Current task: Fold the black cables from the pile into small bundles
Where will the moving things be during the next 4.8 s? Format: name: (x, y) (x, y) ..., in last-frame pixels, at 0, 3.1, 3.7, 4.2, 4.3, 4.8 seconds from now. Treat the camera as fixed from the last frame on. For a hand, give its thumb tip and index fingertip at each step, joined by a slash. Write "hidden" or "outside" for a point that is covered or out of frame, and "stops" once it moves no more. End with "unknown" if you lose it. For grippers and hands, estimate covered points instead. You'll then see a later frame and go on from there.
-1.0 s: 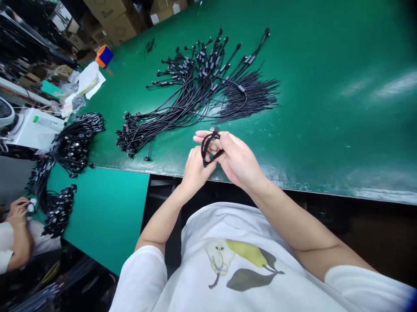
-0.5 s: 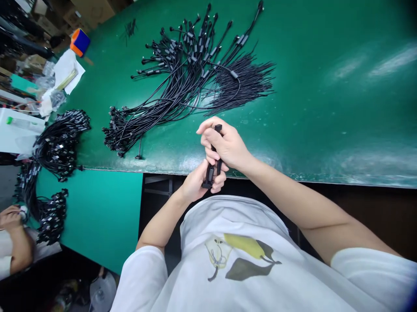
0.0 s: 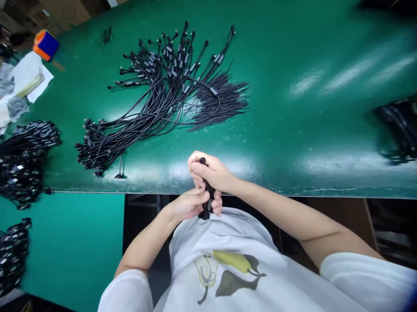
black cable with connectors: (207, 191) (185, 176) (182, 196) (190, 184) (191, 181) (187, 180)
left hand: (214, 191)/(217, 197) (186, 173)/(188, 172) (183, 182)/(195, 185) (196, 191)/(195, 174) (197, 191)/(195, 171) (183, 178)/(188, 172)
right hand: (189, 162)/(193, 167) (185, 182)/(194, 182) (190, 190)/(197, 197) (193, 186)/(204, 193) (193, 186)/(203, 191) (191, 182)/(193, 175)

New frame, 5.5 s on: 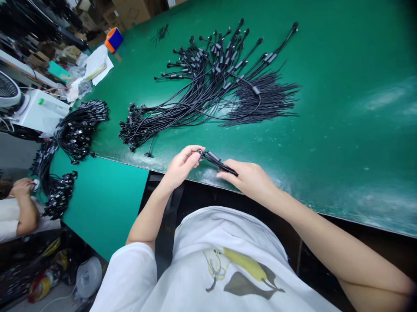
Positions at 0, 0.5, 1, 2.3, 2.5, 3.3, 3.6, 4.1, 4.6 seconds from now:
black cable with connectors: hidden hidden hidden hidden hidden (145, 93) (116, 65) (192, 148) (175, 137)
left hand: (199, 152)/(204, 150) (201, 162)/(212, 149) (202, 155)/(209, 148) (150, 134)/(149, 127) (147, 121)/(146, 117) (122, 112)/(124, 114) (78, 132)/(86, 141) (178, 157)/(189, 161) (147, 142)/(155, 142)
right hand: (219, 172)/(225, 176) (223, 176)/(214, 180) (220, 175)/(219, 172) unknown

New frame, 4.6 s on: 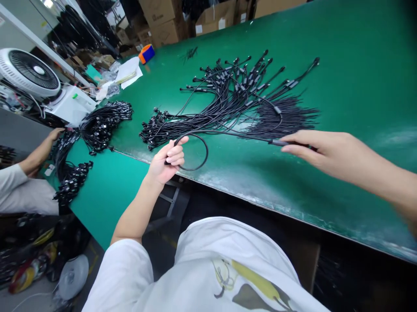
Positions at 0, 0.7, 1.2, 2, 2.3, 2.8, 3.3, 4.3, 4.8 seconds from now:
black cable with connectors: (203, 139) (213, 135) (225, 155) (242, 161) (243, 164) (248, 175) (256, 170) (236, 166) (233, 166)
left hand: (175, 140)/(186, 140) (185, 139)/(192, 139) (213, 147)/(216, 152) (237, 172)/(227, 175) (245, 180)/(238, 168) (247, 168)/(255, 192) (260, 174)/(260, 181) (246, 169)/(239, 179) (236, 164)/(235, 178)
right hand: (281, 149)/(273, 145) (303, 152)/(287, 143) unknown

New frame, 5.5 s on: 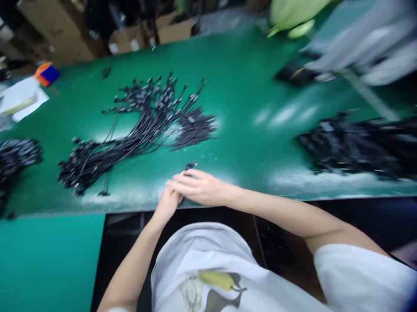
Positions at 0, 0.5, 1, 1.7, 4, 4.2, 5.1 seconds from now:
black cable with connectors: (185, 176) (186, 189) (178, 185) (179, 192) hidden hidden hidden
black cable with connectors: hidden hidden hidden hidden (104, 151) (110, 154) (117, 187)
left hand: (187, 184)/(188, 184) (191, 190)/(182, 198) (185, 182)/(180, 188) (183, 205)/(181, 203) (96, 159)/(102, 153) (92, 181)/(95, 169) (69, 210)/(84, 199)
right hand: (183, 193)/(181, 191) (181, 202)/(189, 196) (177, 190)/(180, 187) (178, 189)/(185, 195) (194, 136)/(188, 112) (118, 137)/(112, 137) (141, 178)/(152, 176)

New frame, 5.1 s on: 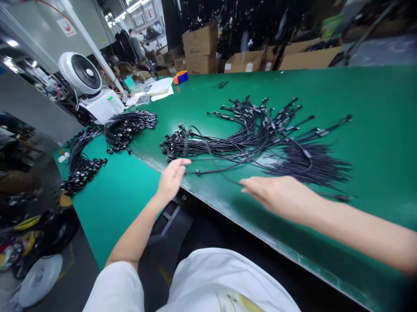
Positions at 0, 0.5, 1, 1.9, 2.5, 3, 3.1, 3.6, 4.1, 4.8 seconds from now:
black cable with connectors: (222, 173) (226, 179) (233, 181) (254, 204) (265, 215) (276, 222) (269, 223) (258, 203) (257, 206) (262, 205)
black twist tie: hidden hidden (351, 193) (351, 193) (351, 193) (351, 193) (351, 193) (342, 192) (345, 197) (256, 207)
left hand: (186, 167)/(191, 166) (201, 171)/(204, 179) (221, 178)/(226, 177) (258, 228)/(247, 206) (274, 229)/(263, 233) (277, 227)/(270, 239) (281, 236)/(267, 246) (268, 210)/(257, 217) (261, 204)/(257, 220) (259, 209)/(259, 220)
right hand: (248, 179)/(254, 184) (310, 186)/(292, 182) unknown

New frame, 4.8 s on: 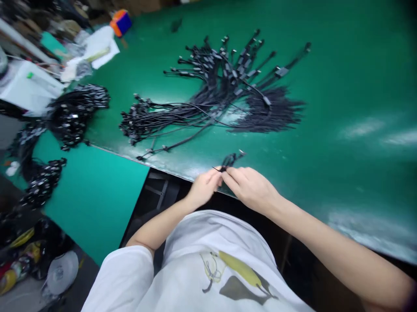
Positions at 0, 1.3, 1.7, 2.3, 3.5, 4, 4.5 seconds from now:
black cable with connectors: (225, 166) hidden (218, 160) (220, 167) (269, 162) outside hidden

